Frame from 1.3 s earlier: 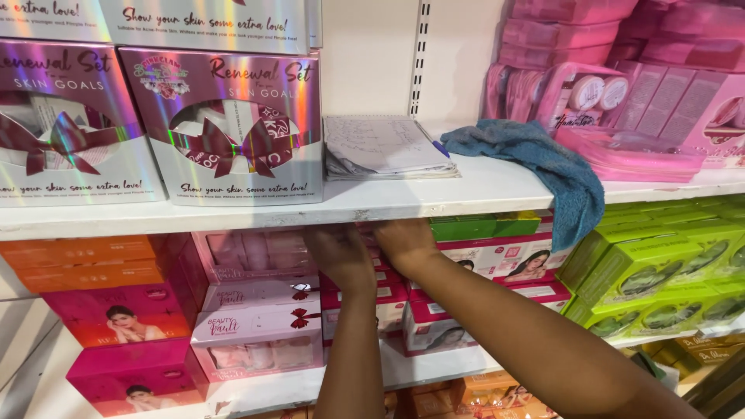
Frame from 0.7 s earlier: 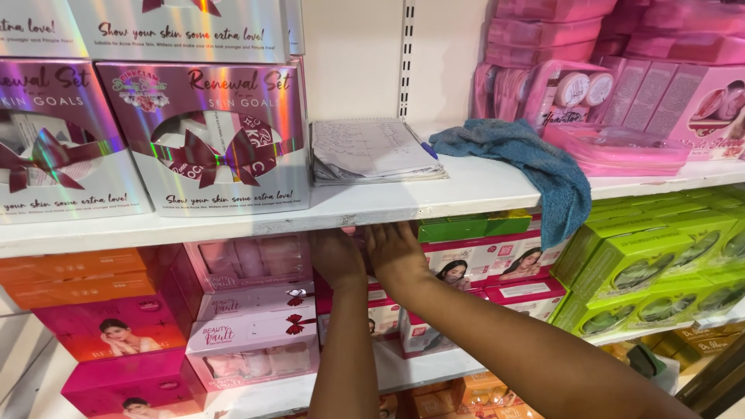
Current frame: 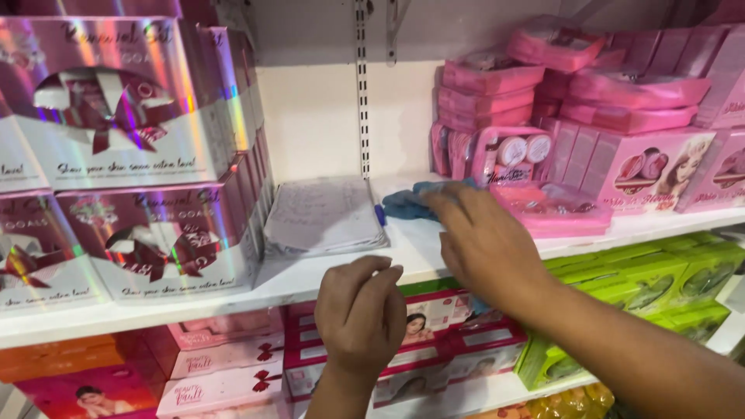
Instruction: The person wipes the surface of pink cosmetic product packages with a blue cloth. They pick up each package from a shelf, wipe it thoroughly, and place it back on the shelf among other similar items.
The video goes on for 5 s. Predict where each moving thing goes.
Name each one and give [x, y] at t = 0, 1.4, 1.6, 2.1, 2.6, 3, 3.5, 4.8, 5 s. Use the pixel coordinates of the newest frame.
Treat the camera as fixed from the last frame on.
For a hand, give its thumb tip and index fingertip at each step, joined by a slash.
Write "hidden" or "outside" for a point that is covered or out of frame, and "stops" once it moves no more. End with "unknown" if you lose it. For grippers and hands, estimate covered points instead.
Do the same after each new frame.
blue cloth: [421, 200] [550, 222] [572, 221] [554, 174] [565, 175] [555, 163] [495, 175] [601, 191] [588, 189]
pink cosmetic pouch: [553, 211] [546, 178] [556, 180] [529, 167] [542, 184] [537, 186] [477, 139] [556, 193] [533, 191]
left hand: [387, 275]/[394, 267] [545, 228]/[549, 206] [547, 183]/[550, 164] [551, 197]/[533, 152] [544, 222]/[537, 149] [557, 197]/[546, 149] [485, 149]/[472, 136] [561, 209]/[506, 165] [564, 202]/[500, 166]
right hand: [443, 241]/[428, 197] [583, 219]/[599, 201] [620, 212]/[640, 196] [576, 136]/[596, 93] [585, 146]/[599, 115] [599, 126]/[590, 104] [533, 183]/[553, 145] [642, 178]/[651, 128] [649, 184]/[654, 111]

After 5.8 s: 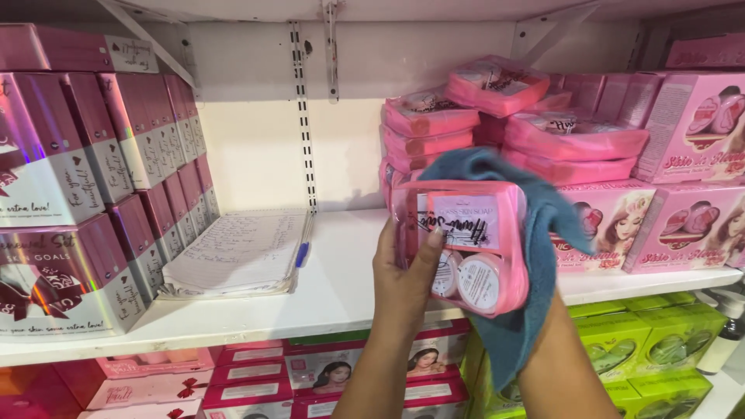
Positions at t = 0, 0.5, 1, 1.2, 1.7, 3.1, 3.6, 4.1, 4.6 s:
blue cloth: [536, 244] [521, 261] [511, 237] [455, 257] [471, 230] [419, 263] stops
pink cosmetic pouch: [460, 244] [425, 230] [436, 231] [408, 211] [376, 231] outside [225, 381] [242, 368] [240, 375]
left hand: [437, 233]/[421, 206] [418, 231]/[364, 203] [422, 256]/[411, 214] [401, 240]/[393, 213] [375, 258]/[359, 226] outside/[112, 395] [194, 380]/[184, 381] [230, 396]/[217, 366] [201, 410]/[191, 382]
right hand: [471, 240]/[459, 211] [462, 249]/[475, 202] [530, 207]/[541, 187] [441, 245]/[503, 194] [450, 204]/[450, 188] outside [264, 414]/[251, 388] [271, 398]/[267, 382] outside/[263, 418]

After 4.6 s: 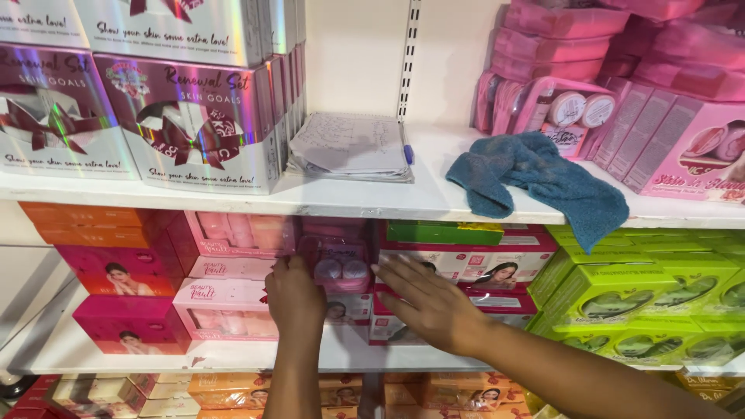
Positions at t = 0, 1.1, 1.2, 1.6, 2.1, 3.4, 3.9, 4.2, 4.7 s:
blue cloth: [538, 177] [585, 153] [598, 146] [581, 152] [548, 171] [570, 141] [556, 137] [593, 129] [690, 103]
pink cosmetic pouch: [567, 118] [560, 104] [549, 109] [541, 109] [555, 108] [510, 133] [493, 136] [530, 158] [603, 163]
left hand: [309, 287]/[301, 263] [550, 117]/[540, 101] [548, 123]/[524, 92] [547, 122]/[507, 82] [541, 125]/[526, 76] [520, 120]/[526, 116] [507, 121]/[510, 119] [535, 132]/[533, 121] [641, 173]/[610, 146]
right hand: [405, 313]/[387, 292] [601, 167]/[626, 151] [619, 165]/[644, 152] [593, 154]/[617, 124] [552, 164]/[599, 132] [546, 175]/[577, 127] [542, 181]/[563, 138] [587, 149]/[633, 104] [729, 89]/[707, 83]

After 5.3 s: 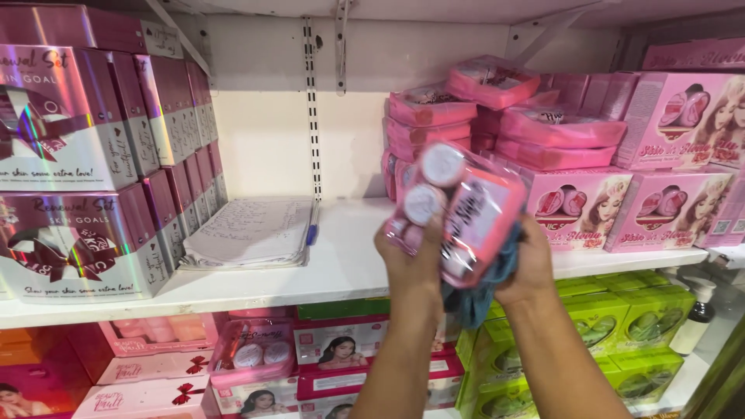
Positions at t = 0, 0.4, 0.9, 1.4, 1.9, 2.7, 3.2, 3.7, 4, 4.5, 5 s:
blue cloth: [487, 279] [434, 192] [534, 221] [539, 187] [452, 228] [456, 224] [415, 209] [426, 213] stops
pink cosmetic pouch: [454, 214] [482, 229] [459, 224] [499, 270] [416, 212] [409, 247] [314, 269] [229, 326] [184, 385] [218, 304] [234, 294]
left hand: [433, 222]/[401, 218] [454, 226]/[417, 219] [459, 240]/[395, 225] [463, 267]/[449, 223] [444, 245]/[409, 217] [406, 272]/[378, 242] [293, 295]/[268, 282] [205, 351]/[187, 330] [162, 402]/[128, 402] [228, 297]/[203, 300] [242, 272]/[226, 275]
right hand: [515, 213]/[490, 204] [519, 207]/[483, 196] [508, 221]/[499, 203] [521, 210]/[508, 183] [444, 279]/[457, 224] [439, 210]/[441, 189] [393, 229]/[401, 210] [330, 354]/[320, 311] outside/[227, 373] [253, 320]/[254, 300] [246, 298]/[244, 270]

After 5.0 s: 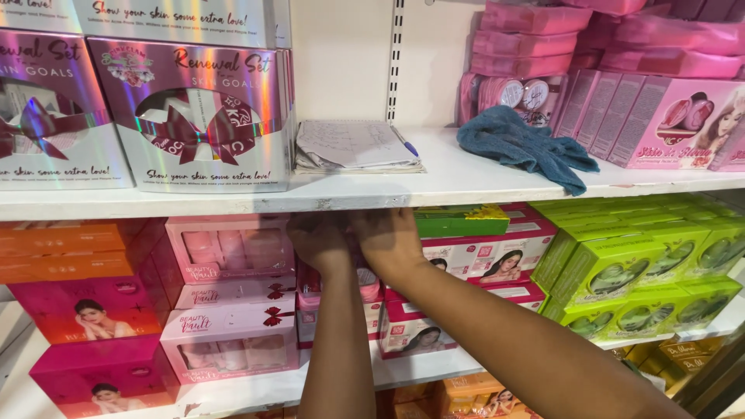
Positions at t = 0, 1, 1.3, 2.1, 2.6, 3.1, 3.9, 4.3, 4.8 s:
blue cloth: [524, 142] [524, 142] [524, 142] [524, 142] [524, 142] [524, 142] [524, 142] [543, 177] outside
pink cosmetic pouch: [342, 224] [346, 217] [343, 225] [353, 224] [356, 233] [356, 250] hidden hidden hidden
left hand: [330, 209]/[313, 212] [341, 225]/[325, 201] [362, 237]/[349, 212] [364, 232]/[354, 214] [372, 243]/[362, 229] [388, 273]/[383, 250] [508, 217]/[516, 180] [603, 122]/[614, 86] [718, 24]/[707, 11]
right hand: [358, 227]/[354, 199] [381, 262]/[371, 223] [397, 273]/[381, 236] [422, 287]/[400, 246] [426, 299]/[406, 257] [429, 323]/[411, 284] [530, 209]/[546, 180] [534, 187]/[524, 148] outside

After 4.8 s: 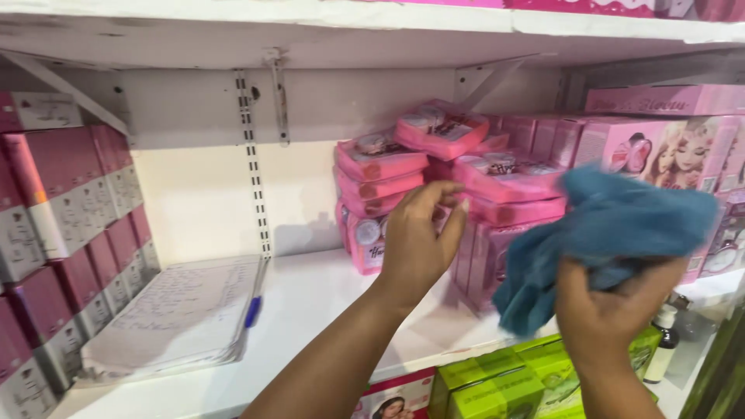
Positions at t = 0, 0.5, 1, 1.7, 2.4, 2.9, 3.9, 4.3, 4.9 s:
blue cloth: [600, 233] [547, 204] [540, 198] [537, 203] [318, 277] [396, 294] [340, 322] [278, 306] [328, 294]
pink cosmetic pouch: [441, 129] [441, 129] [453, 127] [429, 162] [285, 240] [280, 292] [239, 318] [242, 341] [232, 333]
left hand: [472, 206]/[467, 189] [492, 176]/[473, 169] [466, 131]/[461, 148] [411, 184]/[419, 169] [292, 327]/[286, 259] [276, 334]/[279, 273] [229, 297]/[278, 291] [218, 298]/[266, 279] [227, 305]/[263, 293]
right hand: [561, 252]/[603, 238] [527, 222]/[569, 187] [523, 217]/[555, 185] [517, 221]/[554, 195] [263, 316]/[265, 272] [343, 248]/[343, 224] [303, 334]/[273, 295] [244, 359]/[235, 294] [280, 328]/[291, 273]

